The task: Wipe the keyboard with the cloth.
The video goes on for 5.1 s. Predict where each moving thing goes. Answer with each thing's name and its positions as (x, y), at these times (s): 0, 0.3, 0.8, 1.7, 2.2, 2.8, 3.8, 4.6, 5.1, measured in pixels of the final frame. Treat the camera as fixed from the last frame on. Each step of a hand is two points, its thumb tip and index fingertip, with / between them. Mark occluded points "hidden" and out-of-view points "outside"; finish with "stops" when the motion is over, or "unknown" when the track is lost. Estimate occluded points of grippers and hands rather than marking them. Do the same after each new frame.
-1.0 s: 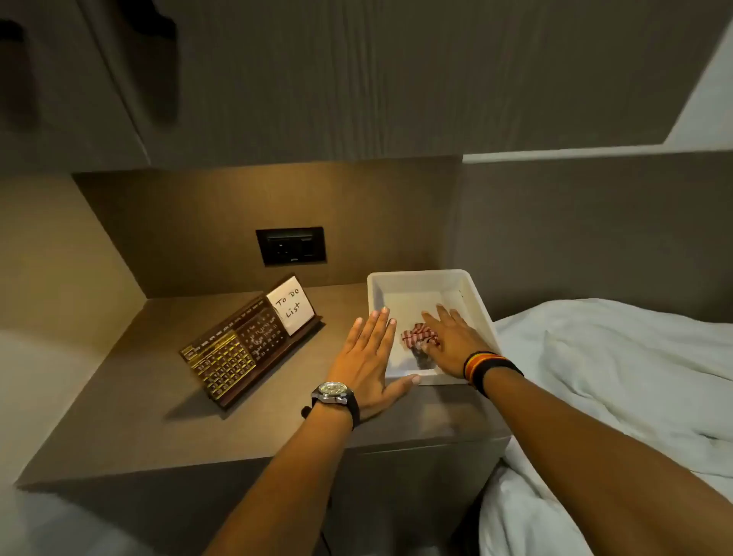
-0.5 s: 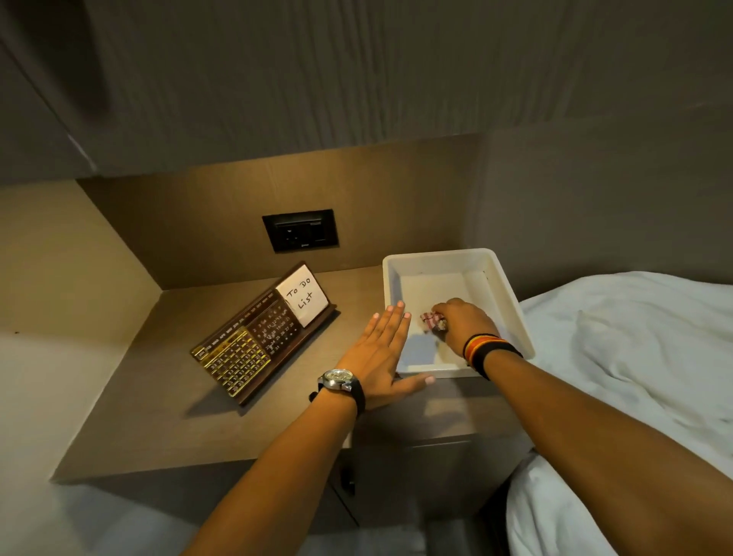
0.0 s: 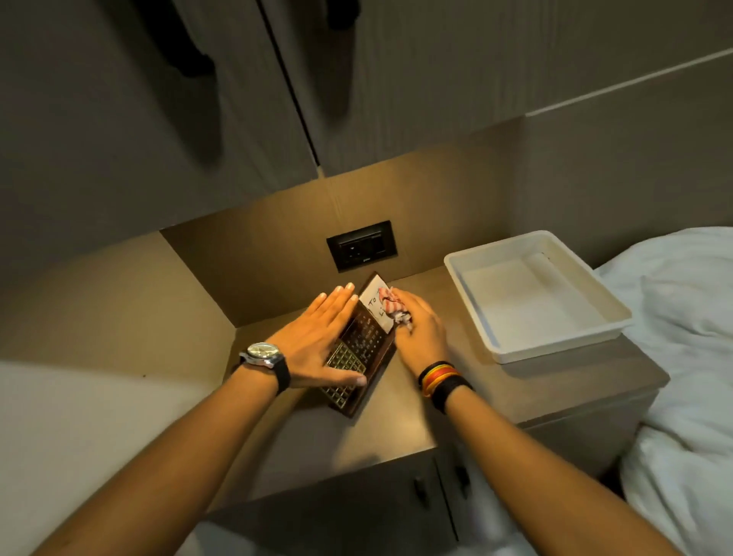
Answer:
red and white checked cloth: (395, 308) (369, 324) (354, 338) (354, 308) (357, 340) (371, 324) (368, 344) (367, 337) (380, 333)
brown keyboard-like desk calendar with to-do note: (361, 343) (354, 349) (356, 347) (360, 341) (364, 339) (370, 341) (371, 338) (374, 335) (378, 335)
left hand: (367, 378)/(355, 291) (333, 412)/(345, 305) (344, 406)/(338, 309) (352, 399)/(346, 306) (354, 401)/(344, 307) (364, 403)/(353, 307) (368, 399)/(351, 307) (373, 398)/(352, 307) (376, 397)/(359, 304)
right hand: (407, 324)/(397, 292) (379, 342)/(379, 309) (368, 354)/(367, 320) (365, 329)/(359, 298) (371, 361)/(366, 317) (384, 343)/(383, 309) (380, 364)/(375, 328) (383, 348)/(365, 317) (393, 349)/(384, 319)

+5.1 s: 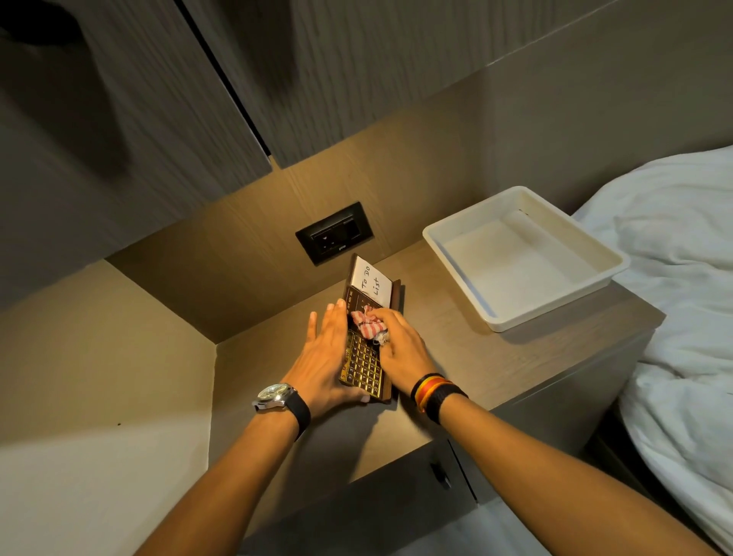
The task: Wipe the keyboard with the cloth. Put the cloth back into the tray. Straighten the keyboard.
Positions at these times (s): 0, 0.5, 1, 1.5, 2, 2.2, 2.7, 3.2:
red and white checked cloth: (370, 324) (378, 342) (462, 250) (499, 277) (522, 259) stops
left hand: (378, 394)/(342, 300) (378, 391)/(341, 297) (462, 347)/(400, 262) (555, 321)/(475, 262) (493, 311)/(421, 296) (430, 334)/(361, 358) (348, 341)/(322, 362) (303, 324)/(302, 332)
right hand: (387, 339)/(372, 310) (390, 364)/(378, 337) (495, 262)/(466, 241) (522, 278)/(507, 259) (419, 265)/(410, 238) (378, 265)/(376, 249) (384, 263)/(378, 268) (419, 286)/(411, 277)

